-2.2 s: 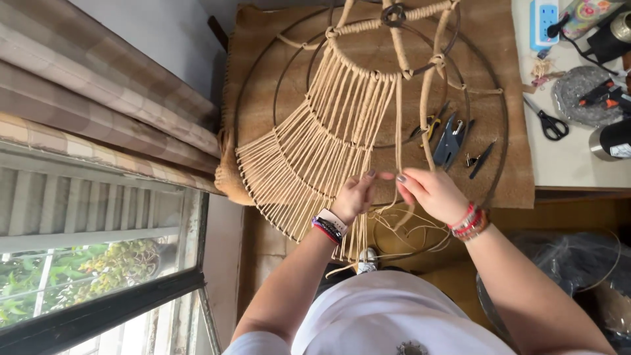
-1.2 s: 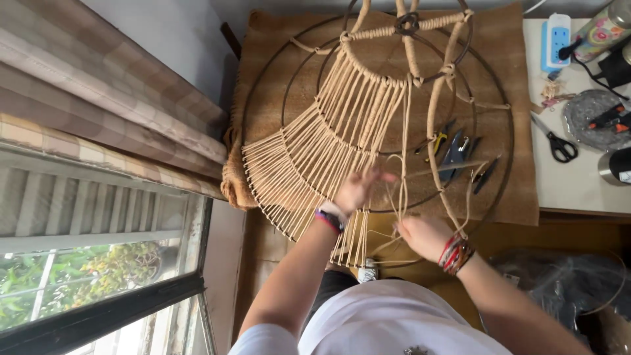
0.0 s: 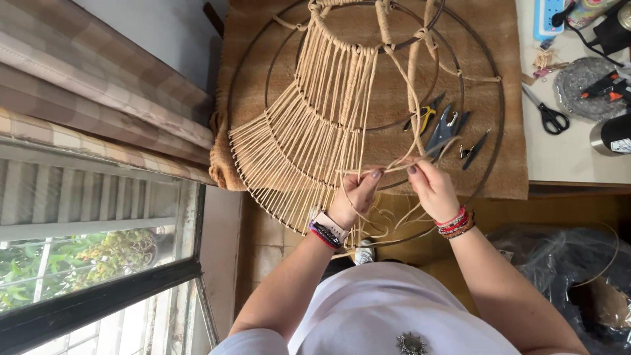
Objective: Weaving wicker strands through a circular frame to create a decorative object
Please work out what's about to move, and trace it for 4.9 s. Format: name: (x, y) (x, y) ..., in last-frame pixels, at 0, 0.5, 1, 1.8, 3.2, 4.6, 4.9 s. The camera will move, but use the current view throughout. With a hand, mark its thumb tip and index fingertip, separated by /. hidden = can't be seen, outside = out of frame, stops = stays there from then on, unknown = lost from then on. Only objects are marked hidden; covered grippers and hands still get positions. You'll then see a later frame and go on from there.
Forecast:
long beige wicker strand: (396, 168) (393, 172) (398, 176) (389, 176) (401, 179) (388, 166) (379, 143)
left hand: (384, 169)/(383, 191) (369, 166)/(368, 196) (376, 173)/(378, 187) (380, 177)/(382, 183) (387, 178)/(384, 189) (379, 185)/(360, 186) (369, 179)/(363, 166)
right hand: (412, 169)/(404, 163) (405, 168)/(397, 159) (417, 174)/(413, 169) (399, 183)/(397, 170) (429, 207)/(403, 191) (398, 107)/(361, 116) (404, 60)/(389, 77)

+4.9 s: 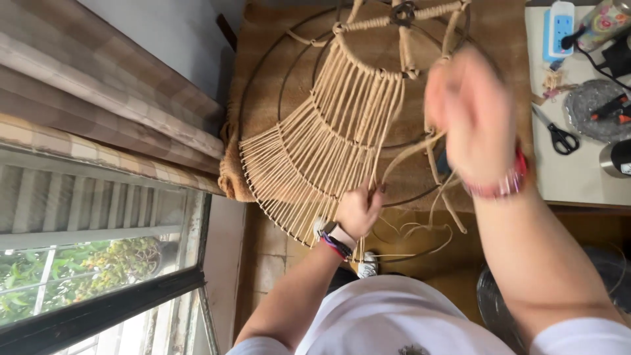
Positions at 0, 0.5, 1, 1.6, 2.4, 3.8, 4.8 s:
long beige wicker strand: (399, 160) (381, 164) (394, 157) (390, 145) (388, 165) (379, 152) (424, 170)
left hand: (385, 192)/(378, 179) (379, 186)/(390, 192) (380, 186)/(375, 205) (368, 182)/(375, 167) (370, 175)/(380, 191) (372, 164)/(383, 181) (383, 169)/(393, 181)
right hand: (437, 88)/(419, 102) (394, 204)/(399, 214) (406, 77)/(393, 85) (413, 45)/(407, 76) (373, 84)/(394, 122) (399, 65)/(395, 44) (473, 108)/(440, 90)

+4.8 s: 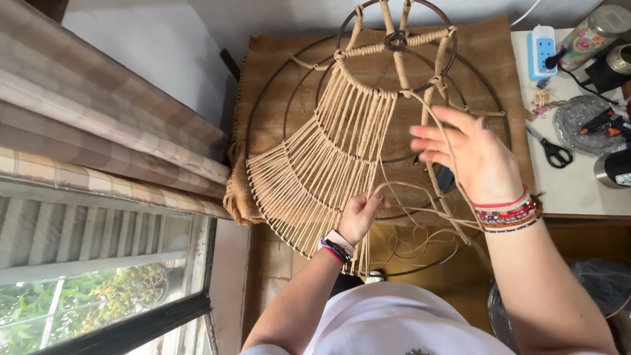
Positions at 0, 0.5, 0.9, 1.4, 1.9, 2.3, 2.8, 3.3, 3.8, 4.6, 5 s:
long beige wicker strand: (419, 192) (404, 217) (412, 195) (394, 206) (383, 195) (380, 193) (381, 186) (375, 187) (390, 163) (394, 219) (408, 235)
left hand: (381, 192)/(391, 204) (385, 199)/(387, 225) (384, 195)/(391, 211) (381, 198)/(380, 219) (384, 209)/(381, 204) (368, 200)/(388, 208) (377, 212)/(385, 227) (374, 209)/(385, 219) (389, 178)/(398, 194) (383, 176)/(394, 190) (385, 171)/(403, 185)
right hand: (459, 135)/(428, 119) (402, 246)/(402, 256) (414, 81)/(403, 97) (408, 248)/(406, 257) (403, 157)/(388, 147) (392, 233)/(398, 243) (394, 95)/(393, 90) (391, 89)/(394, 94) (403, 97)/(388, 90) (384, 170)/(387, 163) (383, 170)/(390, 168)

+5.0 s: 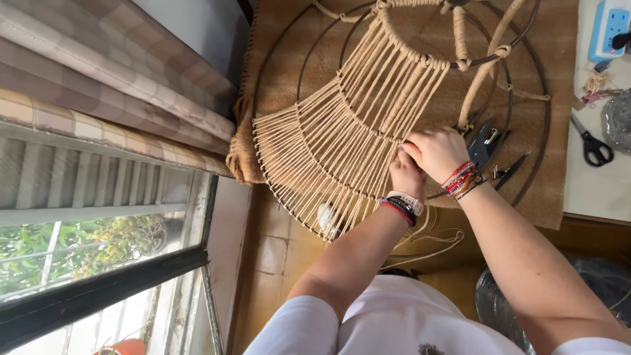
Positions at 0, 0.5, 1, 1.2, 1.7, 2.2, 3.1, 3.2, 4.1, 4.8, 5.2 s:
long beige wicker strand: (419, 219) (419, 216) (416, 193) (417, 225) (402, 208) (401, 243) (413, 221) (414, 213) (417, 233) (423, 238) (419, 220)
left hand: (404, 146)/(421, 163) (436, 129)/(438, 139) (382, 203)/(395, 191) (394, 205)/(406, 209) (399, 210)/(401, 236) (403, 226)/(400, 234) (411, 230)/(399, 231) (409, 228)/(403, 241) (397, 218)/(379, 223) (395, 219)/(382, 222) (401, 225)/(389, 227)
right hand: (404, 146)/(412, 144) (409, 135)/(410, 133) (416, 221)/(405, 215) (458, 234)/(449, 228) (411, 260)/(409, 263) (419, 270)/(416, 278) (418, 258)/(411, 262) (419, 259)/(414, 262) (458, 235)/(445, 233) (468, 242)/(456, 254) (445, 194)/(424, 194)

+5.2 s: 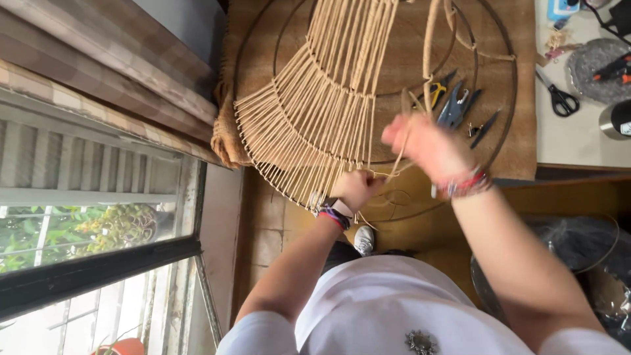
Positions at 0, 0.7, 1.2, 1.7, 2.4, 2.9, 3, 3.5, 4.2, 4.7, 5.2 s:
long beige wicker strand: (396, 168) (395, 174) (393, 175) (392, 176) (387, 170) (392, 172) (391, 171) (386, 192) (377, 208) (375, 212) (370, 206)
left hand: (383, 181)/(372, 187) (383, 181)/(369, 189) (380, 182)/(365, 190) (385, 184)/(374, 190) (377, 179)/(368, 189) (385, 181)/(376, 194) (377, 182)/(361, 189) (379, 184)/(366, 191) (373, 164)/(384, 178) (363, 173)/(375, 185) (361, 174)/(373, 188)
right hand: (412, 130)/(394, 133) (431, 122)/(419, 124) (423, 112)/(413, 121) (394, 144)/(383, 149) (420, 98)/(410, 105) (383, 183)/(376, 184) (396, 141)/(386, 137) (400, 187)/(384, 159) (404, 189)/(401, 184) (379, 169)/(376, 161) (360, 170)/(364, 172)

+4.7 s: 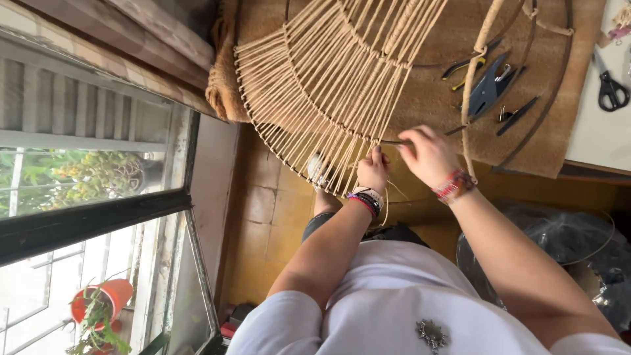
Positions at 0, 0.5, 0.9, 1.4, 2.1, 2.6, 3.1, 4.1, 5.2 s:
long beige wicker strand: (386, 192) (383, 186) (401, 203) (399, 197) (384, 198) (397, 210) (412, 206) (390, 180) (385, 199)
left hand: (380, 149)/(391, 164) (378, 149)/(388, 166) (401, 136)/(408, 147) (376, 150)/(387, 149) (379, 186)/(389, 206) (381, 203)/(375, 208) (379, 213)/(365, 209) (383, 197)/(391, 211) (385, 205)/(387, 209)
right hand: (402, 149)/(400, 140) (380, 146)/(383, 148) (387, 142)/(387, 143) (409, 226)/(399, 229) (391, 240)/(392, 246) (443, 211)/(433, 210) (447, 187)/(441, 180) (392, 228)/(388, 226) (398, 241)/(396, 242)

